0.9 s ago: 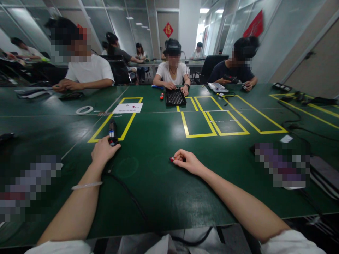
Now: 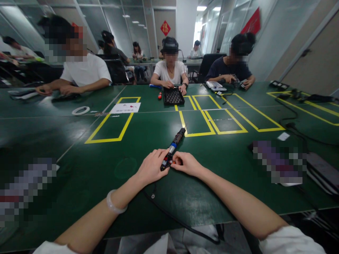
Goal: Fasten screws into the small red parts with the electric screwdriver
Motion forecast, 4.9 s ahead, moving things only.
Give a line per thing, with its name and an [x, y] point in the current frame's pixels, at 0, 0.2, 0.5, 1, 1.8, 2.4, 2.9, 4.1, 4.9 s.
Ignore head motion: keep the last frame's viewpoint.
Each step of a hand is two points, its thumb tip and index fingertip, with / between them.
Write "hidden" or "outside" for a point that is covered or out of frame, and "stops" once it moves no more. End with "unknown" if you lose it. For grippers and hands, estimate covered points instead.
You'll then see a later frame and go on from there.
black corded electric screwdriver with blue band: [173, 147] [173, 148] [173, 147] [173, 146] [117, 131] [107, 130] stops
small red part with metal tip: [172, 162] [171, 162] [170, 161] [169, 160] hidden hidden [165, 160] [170, 160] [170, 160]
left hand: [168, 167]/[172, 151] [168, 167]/[172, 151] [170, 167]/[172, 149] [170, 162]/[171, 147] [120, 140]/[112, 135] [110, 139]/[105, 139] [165, 160]/[169, 154] [169, 165]/[171, 160] [168, 163]/[171, 160]
right hand: [172, 166]/[175, 163] [171, 166]/[174, 162] [171, 164]/[172, 162] [173, 162]/[171, 161] [175, 160]/[172, 159] [175, 161]/[172, 161] [172, 166]/[168, 157] [172, 162]/[173, 162] [173, 164]/[171, 161]

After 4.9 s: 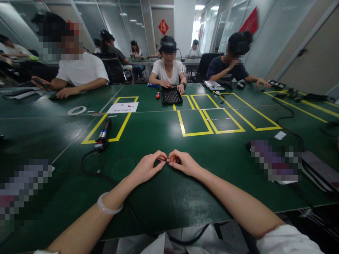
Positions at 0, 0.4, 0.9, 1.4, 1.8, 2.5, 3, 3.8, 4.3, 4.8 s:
black corded electric screwdriver with blue band: [104, 133] [104, 133] [104, 133] [103, 132] [105, 132] [151, 138] [170, 146] [170, 144] [162, 139] [113, 132]
small red part with metal tip: [167, 160] [167, 161] [168, 158] [170, 157] [169, 157] [170, 157] [169, 160] [168, 159] [158, 152] hidden
left hand: [165, 163]/[168, 160] [166, 162]/[168, 161] [158, 155]/[159, 154] [110, 145]/[100, 138] [112, 144]/[103, 137] [151, 156]/[150, 143] [165, 166]/[169, 149] [169, 161]/[169, 149] [159, 154]/[159, 141] [114, 142]/[108, 135]

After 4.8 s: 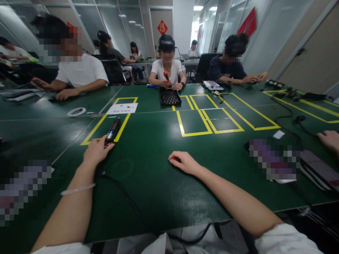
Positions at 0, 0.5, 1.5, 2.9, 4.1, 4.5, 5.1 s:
black corded electric screwdriver with blue band: [112, 133] [102, 133] [101, 135] [101, 135] [101, 133] [119, 135] [150, 139]
left hand: [114, 143]/[107, 136] [106, 145]/[98, 143] [163, 163]/[168, 151] [165, 165]/[166, 159] [108, 144]/[100, 141] unknown

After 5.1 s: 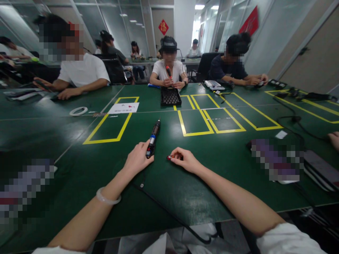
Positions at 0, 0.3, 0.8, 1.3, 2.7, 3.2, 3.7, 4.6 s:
black corded electric screwdriver with blue band: [153, 138] [170, 144] [172, 144] [172, 144] [100, 132] stops
small red part with metal tip: [169, 157] [169, 158] [170, 158] [171, 158] [101, 143] [155, 147] [171, 160] [170, 159]
left hand: [152, 155]/[151, 141] [166, 163]/[169, 146] [169, 164]/[171, 147] [172, 160]/[171, 147] [106, 142]/[97, 139] [153, 148]/[156, 145] [169, 163]/[173, 152] [169, 162]/[171, 158]

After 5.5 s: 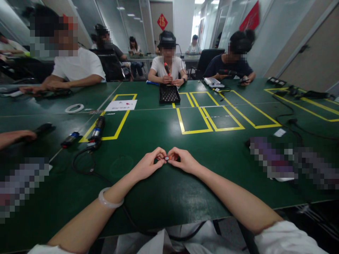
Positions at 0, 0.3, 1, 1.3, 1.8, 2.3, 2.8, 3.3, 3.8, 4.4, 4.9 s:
black corded electric screwdriver with blue band: [96, 131] [96, 131] [96, 131] [96, 130] [101, 130] [142, 133] [166, 142] [167, 142] [168, 140] [168, 139] [143, 131]
left hand: [164, 161]/[167, 158] [163, 162]/[167, 159] [149, 146]/[151, 143] [110, 139]/[99, 135] [112, 143]/[102, 138] [146, 150]/[142, 137] [166, 163]/[166, 146] [168, 164]/[167, 146] [171, 158]/[173, 151] [169, 156]/[171, 152] [147, 144]/[148, 140]
right hand: [169, 162]/[168, 159] [169, 163]/[168, 160] [171, 158]/[170, 156] [171, 158]/[171, 155] [171, 158]/[171, 155] [170, 158]/[172, 155] [170, 159]/[171, 156] [170, 159]/[169, 155] [173, 155]/[171, 154] stops

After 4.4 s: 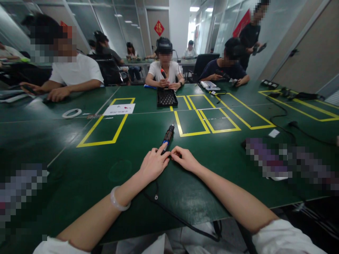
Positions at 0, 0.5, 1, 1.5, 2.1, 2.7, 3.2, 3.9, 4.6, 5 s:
black corded electric screwdriver with blue band: [166, 142] [142, 135] [106, 133] [97, 135] [97, 136] [97, 136] [97, 136] [97, 136] [103, 136] [106, 137]
small red part with metal tip: hidden hidden hidden hidden [142, 144] [167, 159] stops
left hand: [168, 159]/[170, 155] [146, 147]/[147, 143] [110, 144]/[110, 142] [106, 145]/[98, 145] [143, 142]/[144, 141] [168, 159]/[171, 150] [168, 158]/[169, 156] [167, 159]/[168, 157] unknown
right hand: [172, 155]/[172, 157] [172, 156]/[172, 157] [172, 156]/[172, 158] [172, 157]/[171, 159] [171, 158]/[171, 159] [168, 162]/[169, 159] [168, 159]/[170, 157] stops

